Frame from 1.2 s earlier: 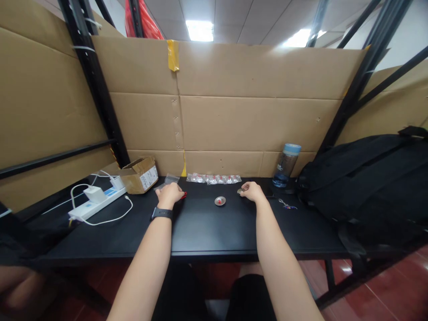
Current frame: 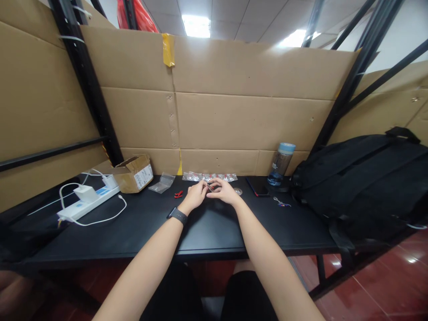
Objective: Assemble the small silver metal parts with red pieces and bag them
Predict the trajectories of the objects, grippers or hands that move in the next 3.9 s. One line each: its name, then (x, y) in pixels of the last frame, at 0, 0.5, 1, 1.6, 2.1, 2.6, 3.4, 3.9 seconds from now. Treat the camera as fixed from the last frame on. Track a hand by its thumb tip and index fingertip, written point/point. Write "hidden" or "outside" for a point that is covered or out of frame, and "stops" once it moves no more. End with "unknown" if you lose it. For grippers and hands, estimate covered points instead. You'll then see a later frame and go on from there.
round silver metal part: (211, 187) (212, 187) (216, 190) (237, 190) stops
clear plastic bag with silver part: (207, 177) (207, 177) (207, 177) (207, 177) (207, 177) (206, 181) (209, 187) (215, 190)
small red piece: hidden (212, 188) (197, 190) (181, 193) (180, 194) hidden hidden hidden
left hand: (208, 188)/(209, 189) (209, 186)/(210, 190) (201, 182)/(202, 183) (178, 195)/(178, 196) (179, 193)/(180, 191) (190, 184)/(193, 182) (209, 193)/(206, 184) (208, 195)/(207, 191)
right hand: (208, 197)/(209, 185) (209, 194)/(210, 187) (216, 191)/(212, 183) (239, 195)/(233, 189) (227, 189)/(225, 183) (212, 189)/(206, 182) (214, 179)/(211, 176) (220, 179)/(216, 177)

